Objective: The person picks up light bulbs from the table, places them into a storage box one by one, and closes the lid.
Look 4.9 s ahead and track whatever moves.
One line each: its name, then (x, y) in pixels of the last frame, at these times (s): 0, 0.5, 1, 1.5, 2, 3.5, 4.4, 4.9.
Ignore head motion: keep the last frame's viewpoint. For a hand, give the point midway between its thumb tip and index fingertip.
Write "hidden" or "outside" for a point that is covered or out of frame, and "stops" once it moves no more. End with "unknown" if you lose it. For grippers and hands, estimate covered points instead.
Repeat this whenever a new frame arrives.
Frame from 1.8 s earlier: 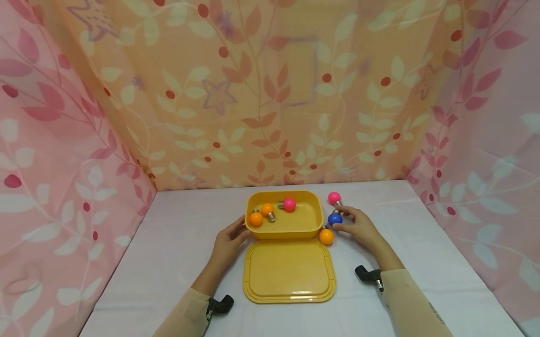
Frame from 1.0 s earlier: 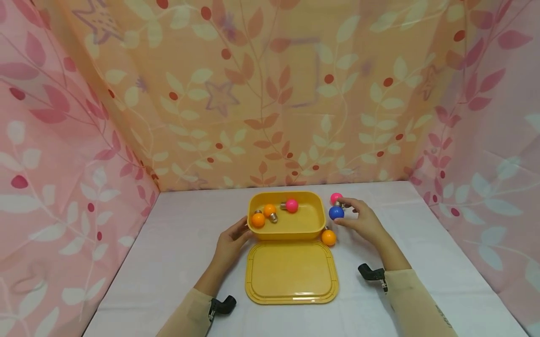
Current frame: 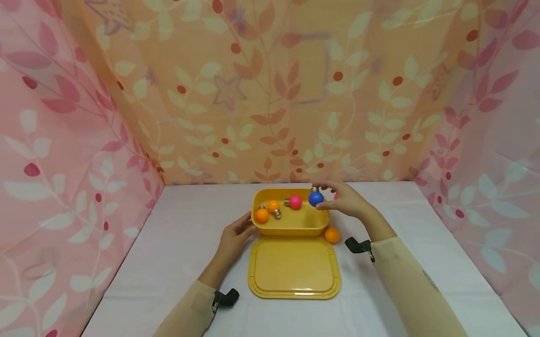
blue light bulb: (316, 198) (303, 195) (293, 196) (290, 206) (288, 215) (293, 214) stops
right hand: (313, 196) (298, 194) (289, 196) (286, 206) (283, 206) (307, 202) (342, 189) (349, 195)

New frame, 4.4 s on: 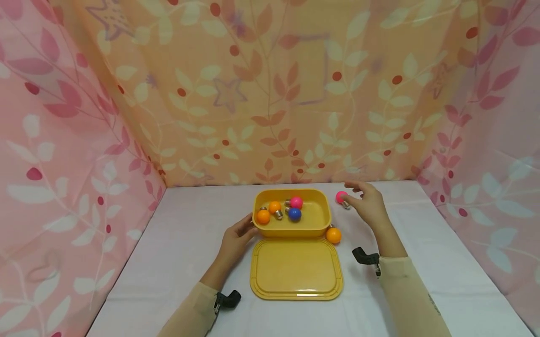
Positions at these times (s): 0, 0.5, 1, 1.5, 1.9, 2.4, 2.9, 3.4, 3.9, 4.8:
pink light bulb: (342, 198) (342, 198) (342, 198) (343, 197) (343, 198) (343, 199) (342, 195) (338, 191) (330, 189) (316, 194)
right hand: (343, 189) (351, 195) (348, 200) (347, 203) (347, 203) (349, 204) (349, 200) (346, 195) (339, 192) (323, 193)

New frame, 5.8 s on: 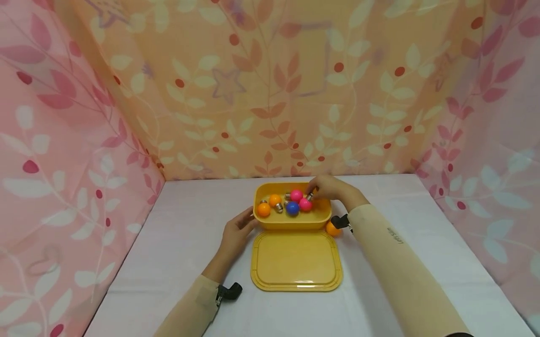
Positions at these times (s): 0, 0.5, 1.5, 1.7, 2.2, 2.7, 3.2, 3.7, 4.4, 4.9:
right hand: (307, 198) (306, 190) (327, 192) (332, 198) (337, 214) (339, 224) (338, 226) (336, 229) stops

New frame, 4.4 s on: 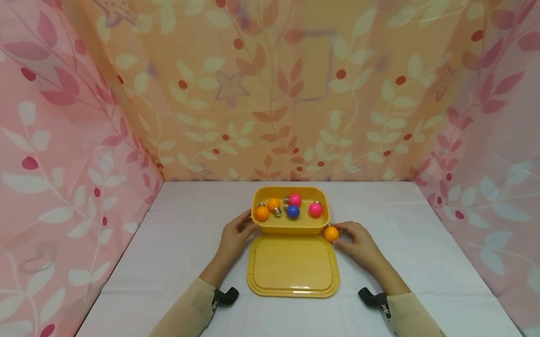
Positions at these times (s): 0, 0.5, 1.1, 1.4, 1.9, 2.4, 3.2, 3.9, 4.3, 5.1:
orange light bulb: (332, 233) (331, 232) (334, 229) (339, 222) (335, 200) (316, 196) (306, 209) (303, 220) stops
right hand: (332, 235) (331, 234) (334, 232) (340, 224) (334, 202) (315, 198) (304, 210) (303, 203) (308, 203) (327, 215)

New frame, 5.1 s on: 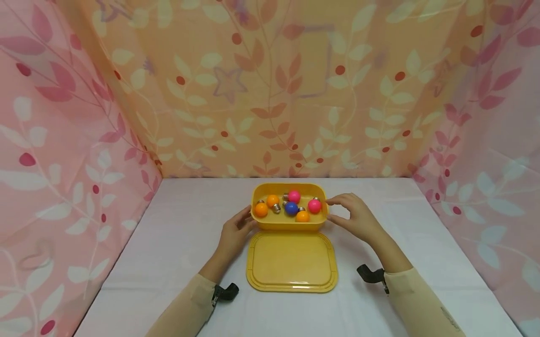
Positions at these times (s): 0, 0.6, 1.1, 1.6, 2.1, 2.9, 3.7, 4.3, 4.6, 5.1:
yellow box lid: (292, 262) (292, 262) (292, 262) (292, 262) (292, 262) (292, 262) (292, 263) (293, 262) (295, 255) (296, 246)
left hand: (253, 214) (252, 214) (253, 214) (253, 214) (250, 228) (248, 256) unknown
right hand: (326, 212) (333, 226) (338, 236) (341, 240) (340, 241) (338, 252) (334, 260) (335, 259) (336, 252) (338, 244)

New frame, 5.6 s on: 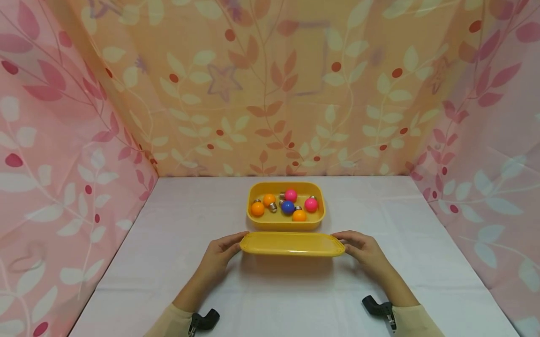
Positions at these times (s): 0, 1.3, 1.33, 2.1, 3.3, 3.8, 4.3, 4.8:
yellow box lid: (292, 244) (293, 240) (293, 239) (289, 232) stops

